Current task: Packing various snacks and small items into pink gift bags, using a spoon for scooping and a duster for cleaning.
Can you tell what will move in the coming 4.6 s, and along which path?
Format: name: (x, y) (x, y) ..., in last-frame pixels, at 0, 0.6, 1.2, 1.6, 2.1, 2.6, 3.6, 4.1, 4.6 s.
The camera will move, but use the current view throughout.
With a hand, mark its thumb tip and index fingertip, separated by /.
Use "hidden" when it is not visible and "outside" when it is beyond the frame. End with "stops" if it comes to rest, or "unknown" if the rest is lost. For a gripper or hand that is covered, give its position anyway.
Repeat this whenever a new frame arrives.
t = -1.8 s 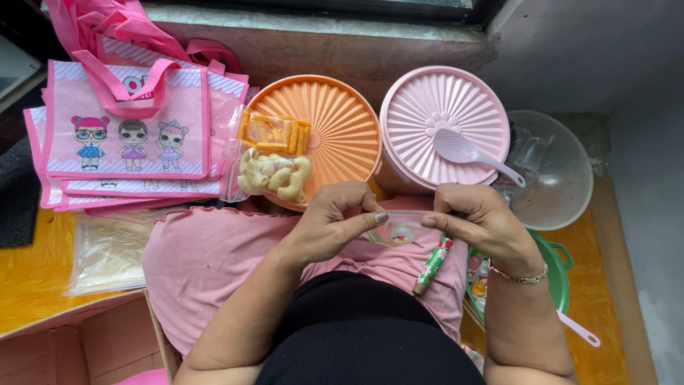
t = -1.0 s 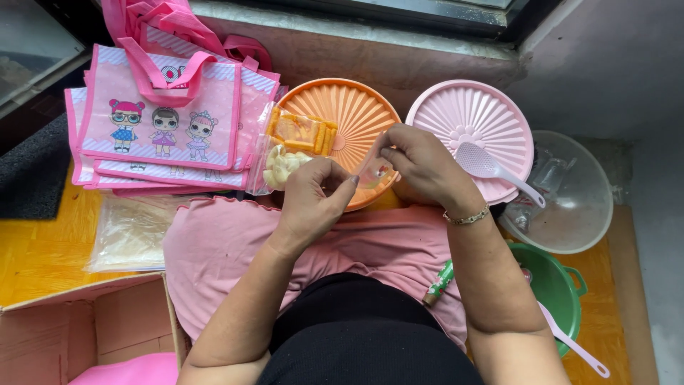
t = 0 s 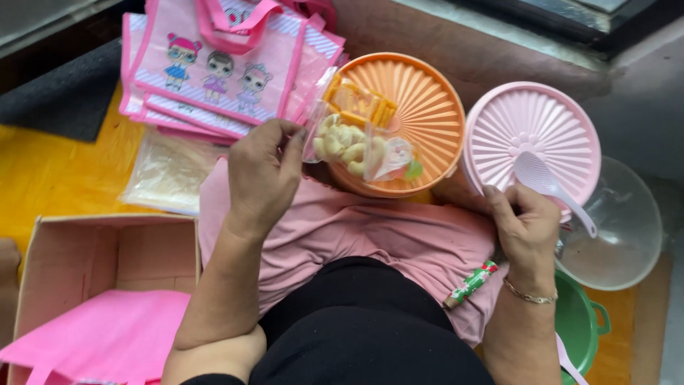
pink LOL doll gift bag: (216, 61) (216, 61) (209, 59) (300, 72) (490, 100) (469, 143) (513, 91) (440, 122) (425, 128)
feather duster with green patterned handle: (493, 263) (493, 263) (493, 263) (493, 263) (493, 263) (493, 263) (526, 244) outside (439, 136)
pale lilac plastic rice spoon: (554, 189) (554, 189) (554, 189) (554, 183) (564, 189) (596, 177) (623, 182) stops
left hand: (301, 132)/(302, 137) (191, 98)/(177, 115) (185, 75)/(179, 70) unknown
right hand: (492, 186)/(495, 210) (461, 210)/(464, 214) (458, 261)/(484, 276) (557, 228)/(580, 217) (568, 219)/(582, 196) (569, 209)/(582, 196) (503, 281)/(505, 285) (579, 315)/(575, 307) (493, 271)/(502, 243)

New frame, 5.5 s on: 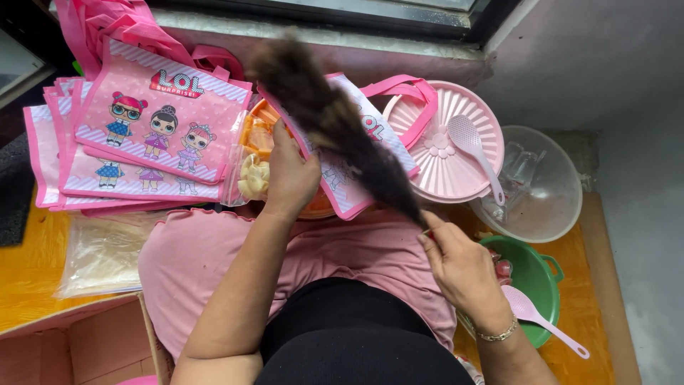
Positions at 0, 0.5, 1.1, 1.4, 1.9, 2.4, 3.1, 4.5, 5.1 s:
pink LOL doll gift bag: (342, 144) (348, 141) (444, 55) (358, 149) (347, 139) (351, 144) (365, 142) (359, 173) (340, 136)
feather duster with green patterned handle: (351, 141) (340, 146) (592, 111) (440, 134) (354, 171) (403, 142) (365, 164) (394, 146) (476, 129)
left hand: (313, 153)/(284, 117) (306, 149)/(296, 136) (400, 97)/(432, 91) (348, 178)/(353, 183) (334, 190)/(339, 191) (314, 132)/(293, 123) (295, 104)/(299, 105) (327, 125)/(330, 129) (394, 209)/(382, 188)
right hand: (423, 234)/(422, 209) (417, 247)/(418, 221) (550, 235)/(555, 225) (484, 262)/(492, 237) (427, 252)/(429, 229) (443, 240)/(450, 222) (429, 262)/(428, 239) (470, 229)/(473, 208) (509, 245)/(514, 230)

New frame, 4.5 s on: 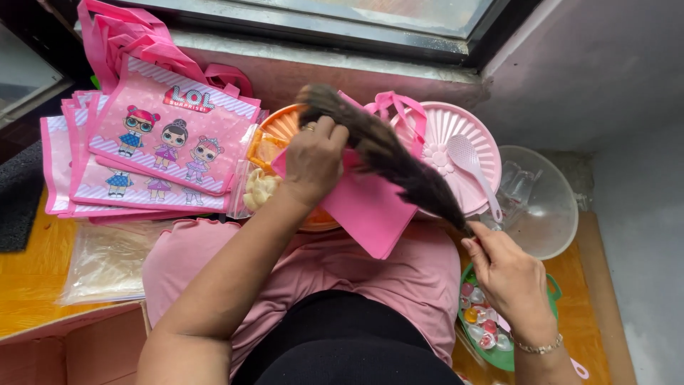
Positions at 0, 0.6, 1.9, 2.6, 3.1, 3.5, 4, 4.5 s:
pink LOL doll gift bag: (361, 187) (344, 152) (356, 160) (331, 152) (345, 129) (369, 144) (368, 174) (425, 179)
feather duster with green patterned handle: (395, 163) (474, 147) (475, 167) (411, 181) (471, 130) (509, 81) (524, 81) (614, 101)
left hand: (332, 141)/(335, 145) (395, 223)/(383, 203) (392, 173)/(374, 182) (346, 137)/(355, 138) (363, 164)/(367, 164) (398, 215)/(394, 218) (453, 178)/(396, 145) (372, 150)/(392, 110)
right hand: (469, 244)/(472, 224) (507, 260)/(511, 246) (515, 290)/(518, 273) (478, 304)/(482, 286) (473, 261)/(481, 256) (444, 182)/(462, 175) (447, 204)/(468, 197) (485, 210)/(511, 205)

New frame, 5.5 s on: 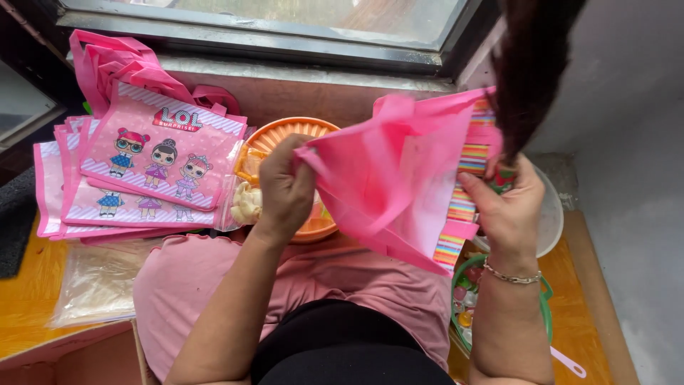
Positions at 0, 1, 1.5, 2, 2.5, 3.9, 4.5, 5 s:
pink LOL doll gift bag: (395, 182) (407, 180) (398, 196) (409, 206) (383, 95) (375, 108) (456, 136) (466, 166)
feather duster with green patterned handle: (531, 64) (465, 18) (428, 6) (408, 2) (492, 147) (429, 251) (458, 248) (467, 280)
left hand: (316, 154)/(320, 165) (299, 168)/(241, 112) (337, 104)/(368, 62) (375, 117)/(375, 118) (339, 36)/(360, 0) (433, 232)/(430, 221) (379, 227)/(365, 232) (424, 288)/(435, 263)
right hand: (458, 173)/(484, 178) (447, 130)/(476, 139) (446, 152)/(476, 157) (454, 147)/(478, 153) (469, 286)/(463, 273) (425, 276)/(417, 288) (443, 286)/(434, 292) (447, 298)/(433, 304)

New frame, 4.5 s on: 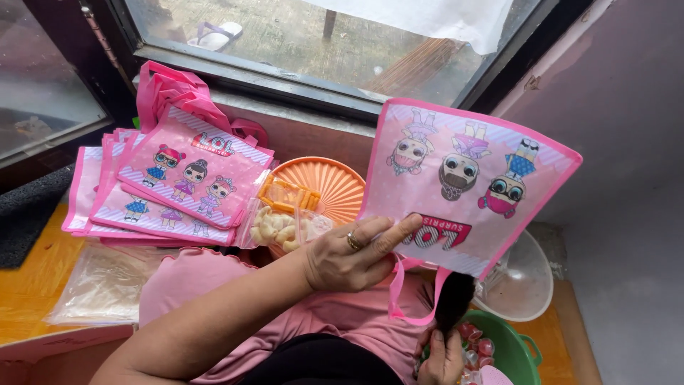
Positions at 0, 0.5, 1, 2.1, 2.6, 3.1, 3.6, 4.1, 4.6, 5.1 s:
pink LOL doll gift bag: (465, 187) (471, 213) (418, 193) (409, 154) (351, 150) (298, 112) (294, 193) (329, 266) (345, 304) (361, 361)
feather duster with green patterned handle: (454, 294) (433, 321) (437, 261) (457, 233) (382, 247) (502, 229) (413, 315) stops
left hand: (395, 254)/(380, 259) (429, 313)/(438, 295) (415, 213)/(425, 204) (426, 201)/(418, 203) (339, 87)/(341, 77) (198, 72)/(213, 50) (208, 131)/(229, 70) (294, 186)/(302, 164) (309, 260)/(304, 253) (318, 293)/(285, 303)
right hand: (438, 331)/(428, 337) (440, 344)/(426, 351) (449, 330)/(446, 345) (442, 297)/(444, 315) (429, 318)/(435, 336) (502, 305)/(492, 323) (517, 297)/(515, 293) (362, 220)/(390, 161) (410, 248)/(419, 237) (444, 233)/(424, 277)

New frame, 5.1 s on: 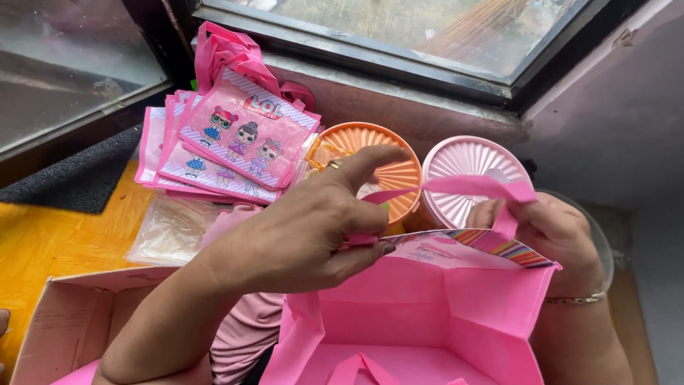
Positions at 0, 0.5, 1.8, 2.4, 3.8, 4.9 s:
pink LOL doll gift bag: (417, 315) (394, 296) (348, 262) (330, 257) (343, 252) (320, 254)
left hand: (380, 245)/(347, 251) (383, 301)/(367, 306) (274, 201)/(243, 223) (221, 212)/(258, 207) (252, 203)/(271, 182) (250, 208)/(274, 188)
right hand: (513, 198)/(483, 243) (489, 198)/(467, 218) (424, 362)/(439, 350) (484, 281)/(527, 285) (402, 360)/(414, 341) (446, 342)/(441, 282)

